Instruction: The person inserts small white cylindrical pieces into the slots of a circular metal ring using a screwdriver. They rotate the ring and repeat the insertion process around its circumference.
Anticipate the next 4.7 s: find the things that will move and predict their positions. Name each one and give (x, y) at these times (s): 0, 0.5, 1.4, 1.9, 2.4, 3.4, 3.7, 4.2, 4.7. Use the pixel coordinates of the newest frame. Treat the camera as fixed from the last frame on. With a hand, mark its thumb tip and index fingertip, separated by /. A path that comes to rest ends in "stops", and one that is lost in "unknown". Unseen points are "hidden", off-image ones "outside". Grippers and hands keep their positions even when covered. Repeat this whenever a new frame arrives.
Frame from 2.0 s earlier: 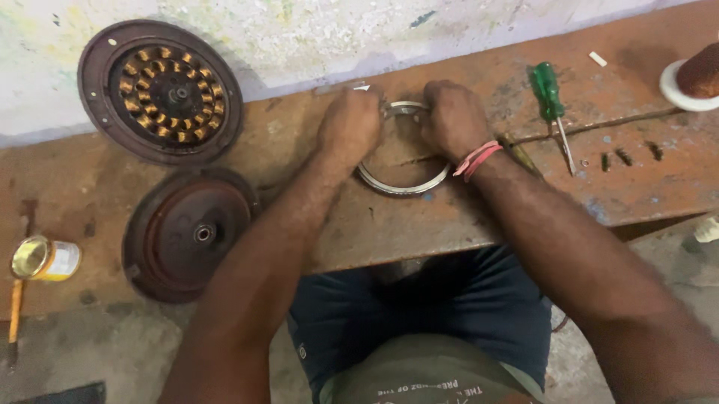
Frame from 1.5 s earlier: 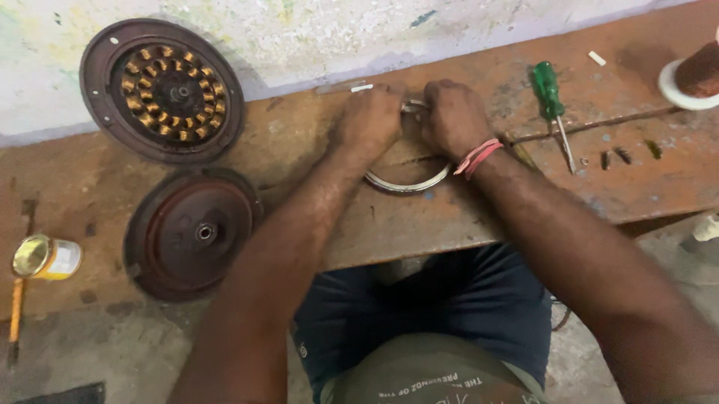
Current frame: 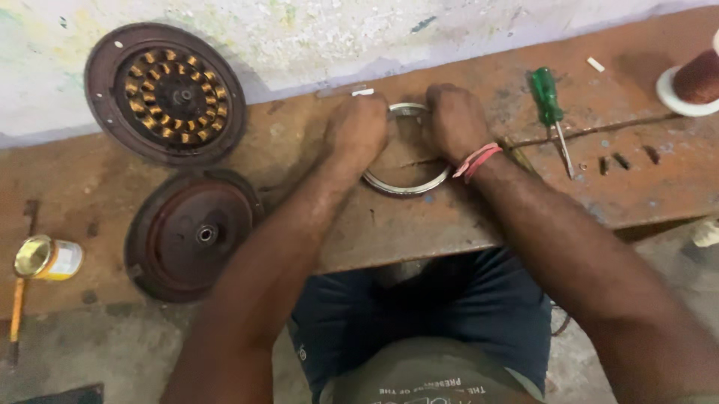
left hand: (382, 118)/(380, 115) (385, 115)/(385, 113) (404, 108)/(407, 102) (406, 106)/(411, 98) (408, 105)/(410, 100) (408, 111)/(407, 112) (377, 113)/(376, 113) (382, 105)/(382, 105) (364, 143)/(363, 137)

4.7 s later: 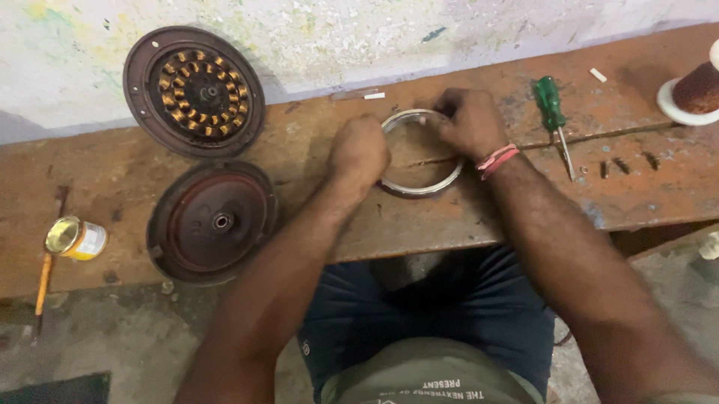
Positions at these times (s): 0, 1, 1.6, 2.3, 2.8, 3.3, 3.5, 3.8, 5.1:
left hand: (375, 145)/(375, 139) (381, 132)/(382, 123) (390, 125)/(386, 119) (397, 121)/(390, 114) (398, 111)/(396, 111) (402, 92)/(413, 65) (425, 111)/(439, 72) (382, 97)/(379, 78) (390, 130)/(390, 107)
right hand: (427, 120)/(441, 112) (440, 122)/(445, 115) (438, 123)/(441, 116) (443, 122)/(444, 114) (442, 120)/(442, 114) (428, 98)/(437, 96) (433, 95)/(438, 99) (465, 73)/(465, 78) (432, 105)/(439, 107)

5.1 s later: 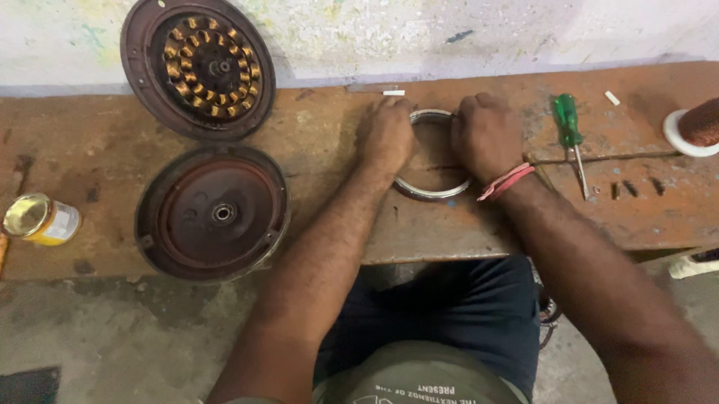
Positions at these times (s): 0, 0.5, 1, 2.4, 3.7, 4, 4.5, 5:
circular metal ring: (430, 155) (432, 154) (432, 156) (432, 154) (461, 152) (457, 138) (455, 137) (472, 127)
small dark sandpaper piece: hidden hidden hidden hidden (501, 173) (502, 175) (500, 169) (486, 161)
left hand: (405, 133)/(408, 108) (402, 125)/(406, 114) (406, 125)/(411, 108) (406, 126)/(409, 113) (479, 86)/(480, 79) (481, 99)/(466, 56) (485, 101)/(469, 66) (494, 84)/(480, 97)
right hand: (457, 112)/(464, 116) (456, 117)/(461, 115) (449, 117)/(455, 118) (430, 119)/(427, 114) (507, 184)/(511, 175) (502, 179)/(504, 173) (501, 178)/(503, 166) (490, 176)/(482, 162)

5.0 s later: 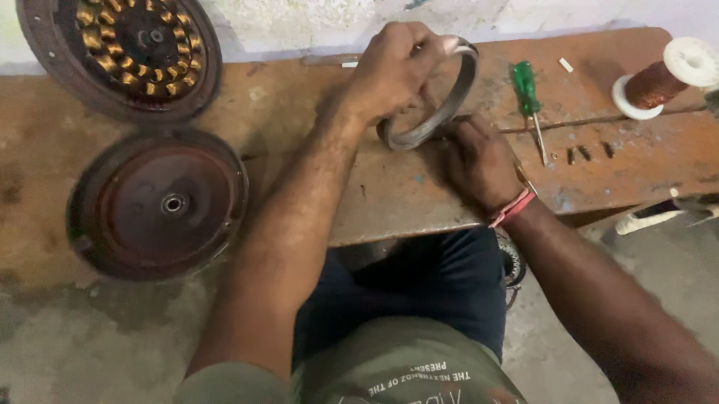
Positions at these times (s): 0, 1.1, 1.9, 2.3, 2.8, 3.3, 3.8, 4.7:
right hand: (450, 145)/(442, 131) (435, 150)/(422, 131) (433, 150)/(423, 133) (433, 151)/(418, 129) (443, 153)/(432, 123) (459, 148)/(452, 135) (438, 153)/(425, 126) (432, 157)/(426, 127)

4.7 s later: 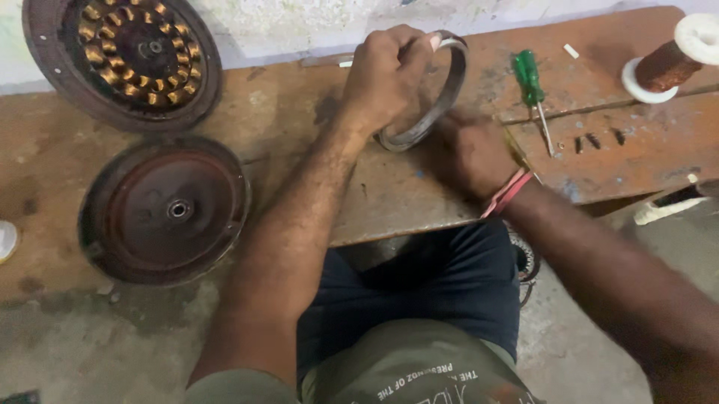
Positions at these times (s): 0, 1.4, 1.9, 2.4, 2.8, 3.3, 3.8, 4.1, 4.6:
small dark sandpaper piece: hidden (413, 142) hidden hidden hidden hidden hidden hidden (453, 122)
left hand: (436, 35)/(431, 46) (434, 42)/(426, 53) (436, 44)/(419, 66) (438, 43)/(426, 61) (440, 42)/(428, 60) (443, 43)/(433, 55) (444, 43)/(432, 57) (438, 41)/(430, 53) (436, 39)/(430, 34)
right hand: (431, 149)/(423, 120) (419, 151)/(416, 137) (423, 146)/(419, 134) (428, 134)/(431, 126) (430, 133)/(431, 124) (439, 120)/(442, 120) (431, 136)/(429, 124) (436, 136)/(438, 122) (469, 121)/(467, 114)

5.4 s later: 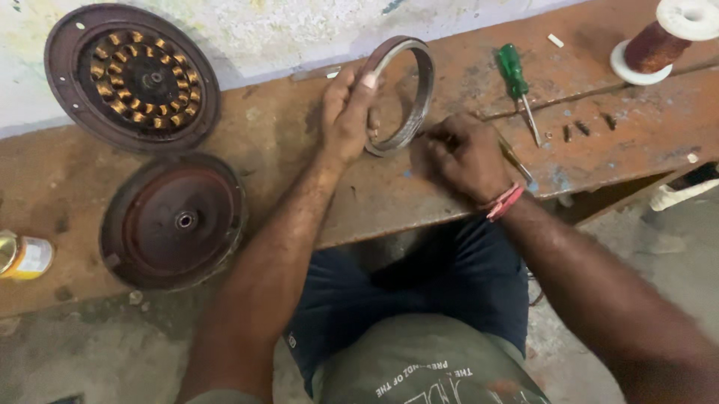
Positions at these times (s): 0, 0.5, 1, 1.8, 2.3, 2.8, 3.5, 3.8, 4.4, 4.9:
circular metal ring: (398, 97) (401, 106) (401, 105) (404, 109) (406, 106) (408, 105) (405, 107) (410, 97) (419, 104) (424, 103)
left hand: (370, 76)/(380, 73) (390, 89)/(394, 72) (386, 88)/(388, 93) (397, 91)/(382, 102) (396, 91)/(385, 98) (397, 92)/(383, 98) (398, 91)/(387, 97) (400, 81)/(390, 89) (410, 83)/(397, 100) (417, 81)/(404, 94)
right hand: (436, 144)/(435, 132) (414, 153)/(410, 135) (405, 164)/(394, 141) (416, 157)/(407, 133) (401, 170)/(393, 151) (420, 149)/(418, 141) (407, 162)/(397, 141) (428, 144)/(419, 117) (412, 161)/(407, 140) (417, 163)/(411, 143)

